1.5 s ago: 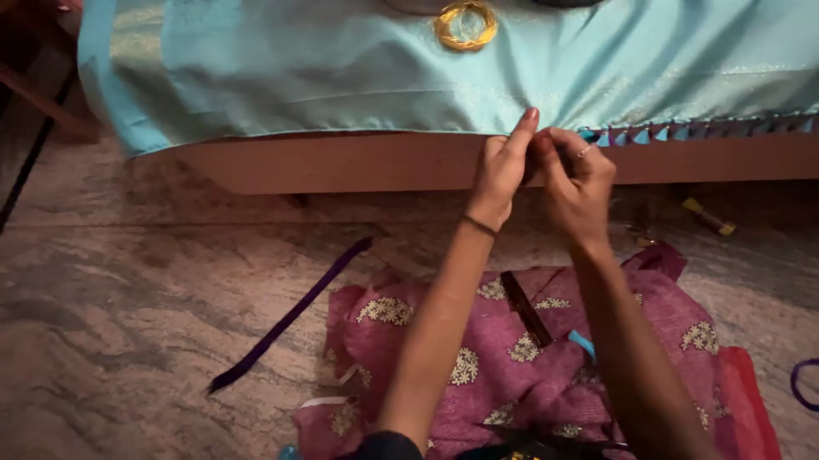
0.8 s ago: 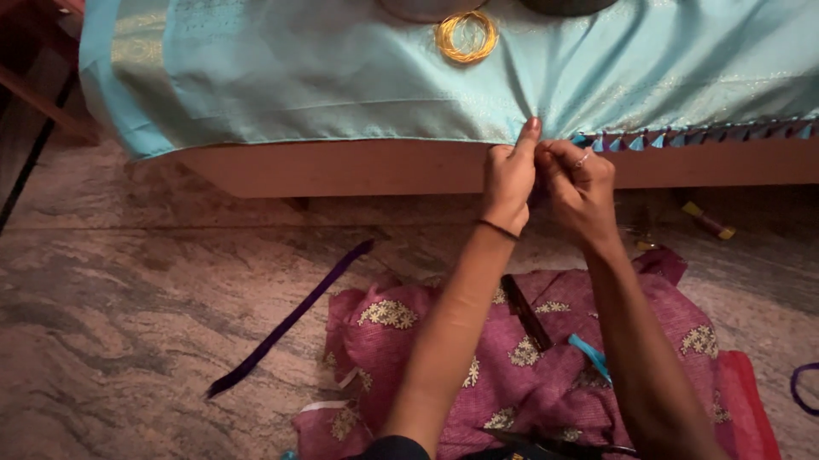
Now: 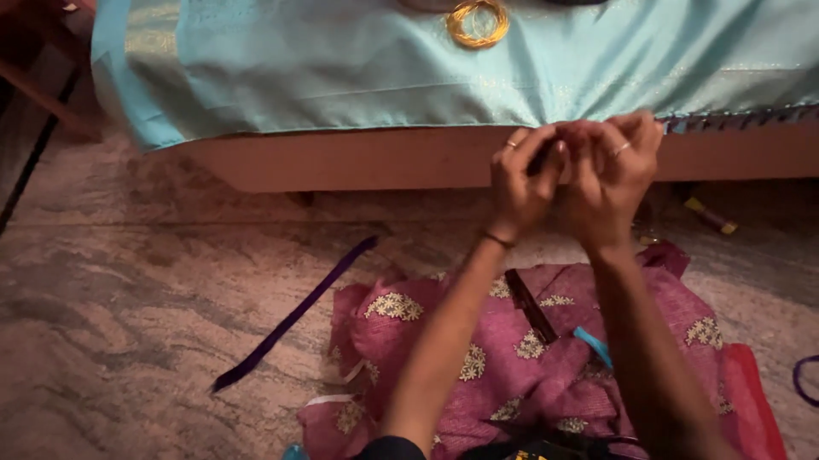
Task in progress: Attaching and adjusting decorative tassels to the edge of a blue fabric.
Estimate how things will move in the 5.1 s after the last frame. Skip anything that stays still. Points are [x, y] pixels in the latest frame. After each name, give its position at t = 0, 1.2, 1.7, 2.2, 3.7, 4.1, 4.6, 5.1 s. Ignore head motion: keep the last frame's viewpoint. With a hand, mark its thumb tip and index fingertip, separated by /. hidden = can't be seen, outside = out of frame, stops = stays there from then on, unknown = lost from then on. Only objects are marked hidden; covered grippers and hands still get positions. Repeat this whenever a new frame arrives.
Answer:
purple thread bundle with needle: [543, 156] [558, 164] [559, 139] [576, 115] [584, 106] [568, 159] [548, 153] [532, 163]
left hand: [559, 142]/[562, 129] [556, 137]/[573, 125] [554, 130]/[577, 128] [556, 134]/[578, 130] [560, 143]/[558, 114] [552, 135]/[540, 130] [543, 147]/[530, 156] [532, 158]/[521, 151]
right hand: [576, 126]/[570, 129] [589, 81]/[586, 76] [611, 54]/[604, 45] [650, 24]/[643, 11] [669, 23]/[640, 22] [618, 189]/[602, 191] [547, 238]/[535, 225] [544, 152]/[538, 167]

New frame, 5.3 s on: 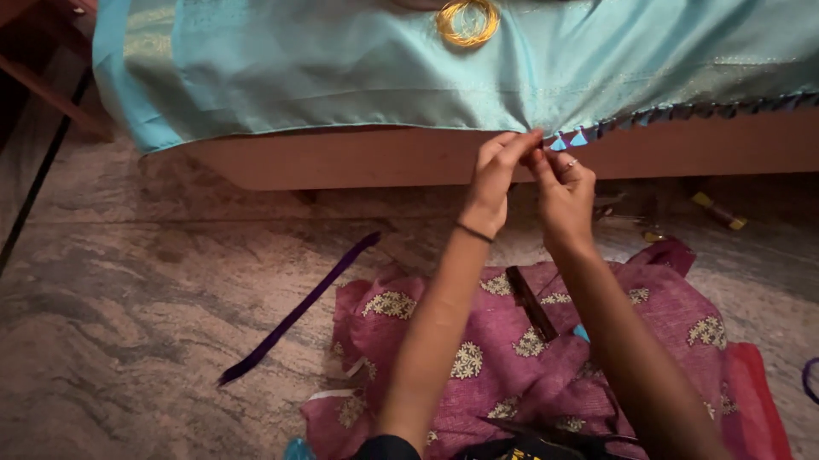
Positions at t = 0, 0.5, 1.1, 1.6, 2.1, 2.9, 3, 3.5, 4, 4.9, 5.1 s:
purple thread bundle with needle: [534, 156] [539, 157] [546, 150] [545, 157] [548, 153] [547, 171] [549, 169] [549, 170] [533, 157] [541, 166] [540, 148]
light blue satin fabric: [435, 68] [442, 63] [449, 93] [276, 93] [447, 85] [439, 81] [440, 82] [443, 83] [443, 80] [457, 83] [428, 87]
left hand: [533, 138]/[539, 148] [544, 134]/[544, 155] [551, 117]/[558, 132] [537, 120]/[547, 124] [547, 121]/[555, 135] [530, 140]/[537, 138] [531, 139]/[538, 143] [531, 146]/[541, 145] [526, 149]/[532, 155] [544, 147]/[551, 151] [537, 136]/[541, 131]
right hand: [536, 155]/[527, 154] [537, 232]/[560, 201] [605, 363]/[592, 338] [653, 388]/[643, 371] [636, 418]/[624, 403] [561, 219]/[534, 220] [565, 220]/[538, 223] [561, 216]/[546, 211] [555, 197]/[540, 167] [551, 183]/[551, 166] [604, 265]/[596, 256]

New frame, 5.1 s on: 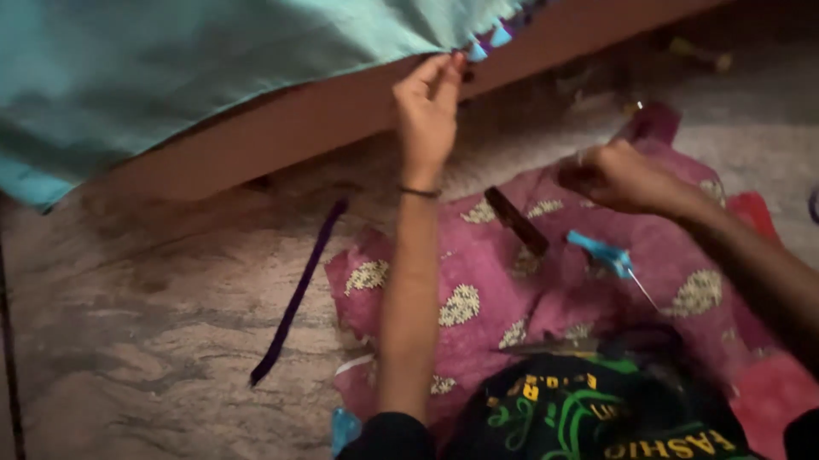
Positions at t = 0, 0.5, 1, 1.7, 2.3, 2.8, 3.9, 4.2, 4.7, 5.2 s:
purple thread bundle with needle: [466, 74] [459, 45] [450, 65] hidden hidden hidden hidden hidden hidden hidden
light blue thread bundle with needle: [601, 253] [599, 237] [504, 102] [415, 48] [414, 47] [392, 27] hidden hidden hidden outside
light blue satin fabric: [320, 36] [217, 18] outside outside [342, 4] [342, 5] outside outside outside outside
left hand: [458, 61]/[463, 53] [445, 23]/[445, 25] [444, 43]/[437, 40] [457, 44]/[454, 46] [459, 45]/[464, 45] [462, 37]/[461, 39] [459, 65]/[469, 59] [448, 52]/[455, 37] [470, 38]/[479, 20] [476, 29]/[482, 11]
right hand: [570, 183]/[561, 175] [631, 297]/[639, 290] [503, 96]/[500, 78] [465, 56]/[461, 50] [464, 60]/[468, 63] [483, 42]/outside [440, 47]/[445, 41] [446, 23]/[434, 17] outside outside

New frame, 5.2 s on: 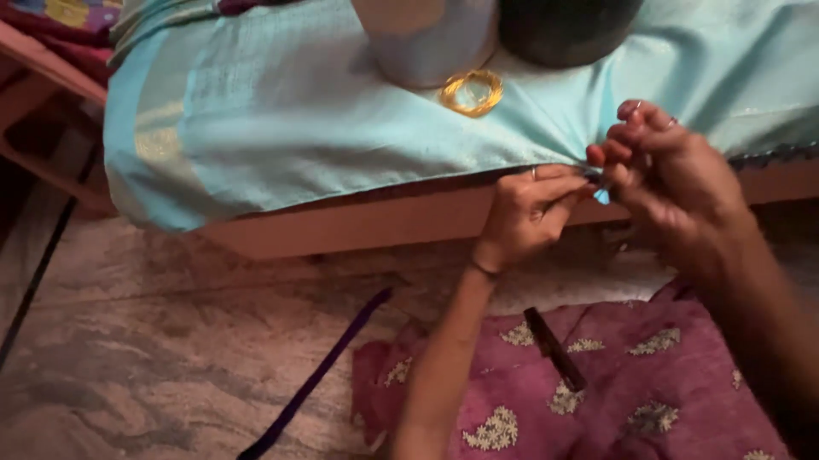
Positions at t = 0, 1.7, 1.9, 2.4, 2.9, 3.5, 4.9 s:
light blue thread bundle with needle: [592, 174] [544, 228] [549, 227] [553, 210] [552, 202] [550, 189] [553, 213]
left hand: [579, 191]/[589, 180] [544, 191]/[545, 194] [549, 191]/[551, 192] [544, 198]/[545, 192] [545, 199]/[544, 195] [544, 197]/[544, 193] [548, 187]/[558, 185]

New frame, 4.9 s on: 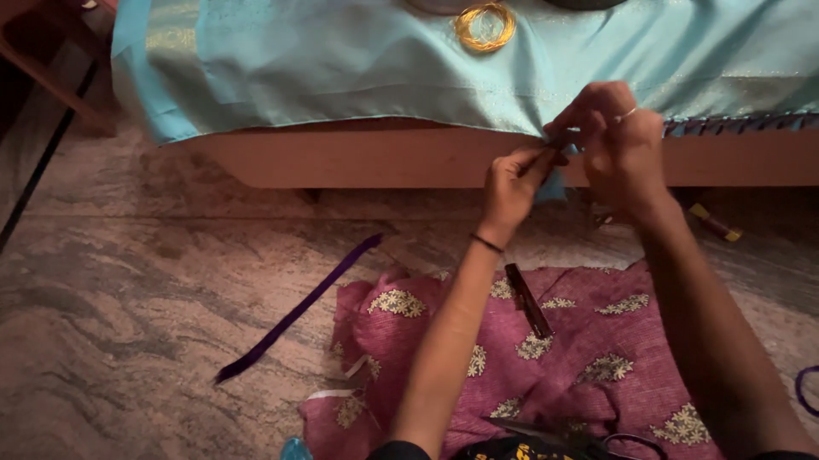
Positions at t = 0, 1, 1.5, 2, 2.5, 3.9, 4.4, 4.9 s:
light blue thread bundle with needle: [553, 179] [567, 125] [575, 113] [583, 104] [588, 98] [595, 83] [598, 91] [580, 110]
left hand: [551, 154]/[561, 153] [561, 147]/[571, 144] [562, 145]/[571, 148] [565, 145]/[572, 147] [563, 147]/[572, 144] [559, 140]/[573, 139] [563, 150]/[577, 148] [561, 156]/[563, 156]
right hand: [584, 103]/[581, 102] [621, 63]/[615, 59] [648, 44]/[637, 32] [670, 31]/[642, 38] [685, 20]/[647, 25] unknown

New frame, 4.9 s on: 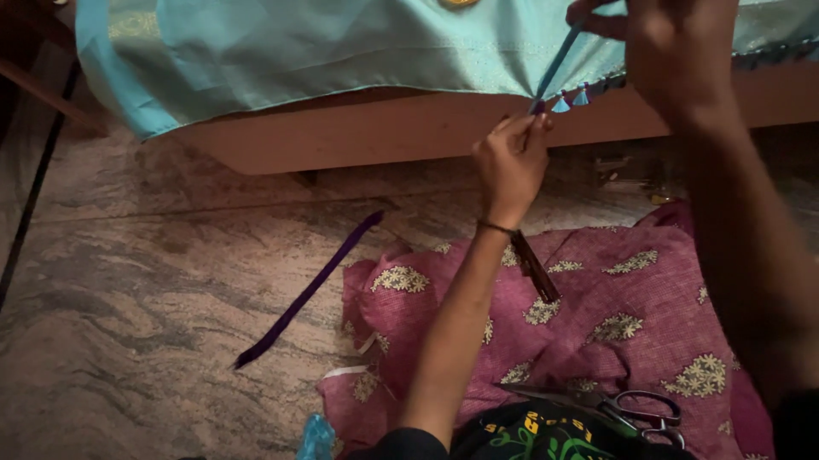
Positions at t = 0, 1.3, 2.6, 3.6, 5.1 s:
light blue thread bundle with needle: [555, 64] [536, 133] [537, 124] [530, 119] [525, 125]
dark brown comb: [535, 268] [535, 268] [535, 268] [533, 248] [630, 77]
light blue satin fabric: [433, 45] [430, 48] [433, 42] [435, 24] [436, 19]
left hand: [540, 115]/[544, 115] [535, 131]/[546, 128] [547, 92]/[555, 103] [538, 85]/[546, 98] [531, 80]/[542, 84]

